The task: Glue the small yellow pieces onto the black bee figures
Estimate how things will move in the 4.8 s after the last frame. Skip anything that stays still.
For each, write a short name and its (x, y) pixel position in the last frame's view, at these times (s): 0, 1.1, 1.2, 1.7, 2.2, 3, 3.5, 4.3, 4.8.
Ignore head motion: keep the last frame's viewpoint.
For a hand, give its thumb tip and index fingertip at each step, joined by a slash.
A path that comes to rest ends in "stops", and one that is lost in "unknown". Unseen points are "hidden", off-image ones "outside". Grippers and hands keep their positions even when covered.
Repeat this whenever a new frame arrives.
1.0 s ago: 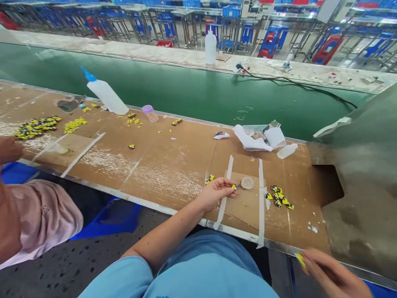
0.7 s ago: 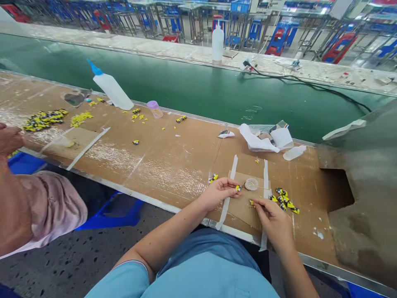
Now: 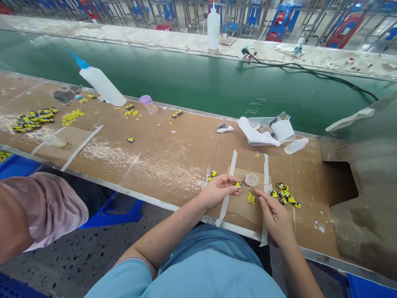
black and yellow bee figure: (238, 185) (239, 186) (241, 188) (244, 193) (244, 194) (245, 200) (244, 201) (244, 202) (245, 198)
left hand: (242, 189)/(239, 183) (243, 189)/(240, 184) (245, 192)/(241, 187) (250, 197)/(244, 191) (250, 199)/(245, 192) (247, 204)/(250, 197) (246, 200)/(247, 199) (247, 205)/(244, 200) (249, 199)/(245, 197)
right hand: (261, 200)/(253, 192) (255, 204)/(256, 207) (253, 205)/(253, 206) (245, 203)/(245, 201) (247, 207)/(241, 204) (251, 203)/(250, 206) (251, 204)/(249, 203) (251, 208)/(245, 203) (251, 205)/(248, 197)

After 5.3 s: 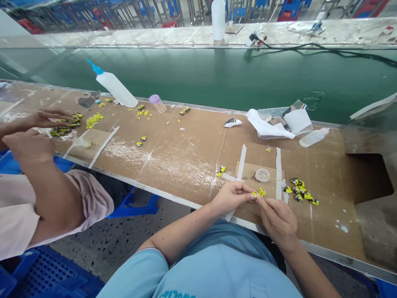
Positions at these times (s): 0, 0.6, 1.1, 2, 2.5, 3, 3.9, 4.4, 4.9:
black and yellow bee figure: (255, 195) (256, 196) (256, 195) (256, 195) (256, 198) (285, 191) hidden hidden hidden
black and yellow bee figure: (219, 175) (219, 175) (219, 175) (219, 175) (219, 175) (227, 176) (247, 178) (245, 179) (251, 184)
left hand: (259, 197)/(255, 195) (259, 197)/(260, 196) (258, 194)/(262, 196) (259, 196)/(260, 196) (258, 197)/(259, 197) (239, 182)/(241, 182) (248, 180)/(249, 176) (248, 178)/(245, 176) (253, 187)/(250, 182)
right hand: (263, 204)/(259, 196) (257, 200)/(255, 191) (258, 198)/(255, 190) (257, 198)/(254, 191) (256, 200)/(254, 194) (281, 197)/(283, 194) (277, 182)/(272, 180) stops

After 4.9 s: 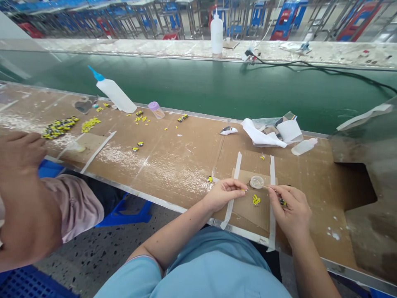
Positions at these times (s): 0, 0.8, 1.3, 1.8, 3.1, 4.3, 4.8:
thin wooden glue stick: (265, 187) (259, 193) (258, 194) (264, 187) (260, 192) hidden hidden
left hand: (248, 194)/(246, 189) (246, 194)/(246, 185) (248, 195)/(247, 186) (247, 193)/(247, 186) (247, 193)/(245, 186) (244, 199)/(247, 188) (243, 202)/(249, 189)
right hand: (270, 190)/(267, 188) (273, 197)/(269, 198) (269, 198)/(266, 197) (274, 191)/(271, 190) (274, 197)/(270, 197) unknown

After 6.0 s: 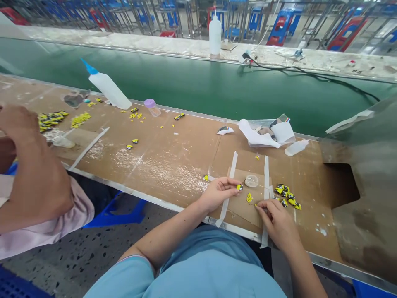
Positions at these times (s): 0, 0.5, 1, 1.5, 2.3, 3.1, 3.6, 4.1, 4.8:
black and yellow bee figure: (239, 187) (242, 192) (242, 193) (243, 197) (242, 196) (242, 198) (242, 196) (241, 195) (241, 201)
small yellow piece: (256, 205) (242, 198) (242, 198) (245, 199) hidden hidden hidden hidden hidden
left hand: (243, 193)/(240, 186) (247, 196)/(243, 190) (246, 196)/(244, 191) (245, 199)/(248, 194) (245, 198)/(244, 195) (245, 199)/(242, 197) (245, 197)/(241, 196) (245, 197)/(245, 193) (244, 199)/(245, 198)
right hand: (258, 207)/(257, 210) (244, 201)/(242, 202) (246, 201)/(243, 202) (248, 201)/(246, 202) (249, 201)/(246, 199) (249, 203)/(246, 200) (247, 202)/(243, 197) (247, 201)/(243, 193) (244, 204)/(242, 198)

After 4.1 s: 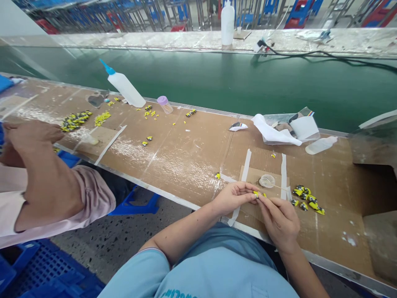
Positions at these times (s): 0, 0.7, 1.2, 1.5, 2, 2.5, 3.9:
black and yellow bee figure: (256, 195) (256, 201) (256, 200) (255, 201) (256, 201) (257, 199) (296, 202)
left hand: (261, 197)/(260, 193) (259, 200)/(259, 198) (260, 200)/(260, 198) (260, 201)/(259, 199) (260, 201)/(258, 199) (258, 199)/(260, 197) (230, 180)/(232, 180)
right hand: (262, 201)/(258, 193) (259, 204)/(256, 198) (259, 203)/(257, 198) (258, 204)/(257, 199) (258, 204)/(257, 199) (260, 203)/(258, 198) (281, 194)/(283, 187)

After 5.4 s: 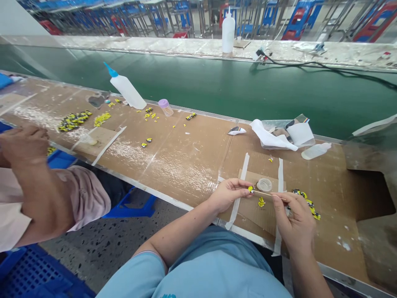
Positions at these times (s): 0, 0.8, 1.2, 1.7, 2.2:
thin wooden glue stick: (265, 193) (272, 192) (274, 189) (266, 192) (265, 192)
right hand: (276, 197)/(271, 197) (284, 197)/(280, 197) (281, 192)/(278, 191) (282, 196)/(277, 198) (279, 196)/(275, 198)

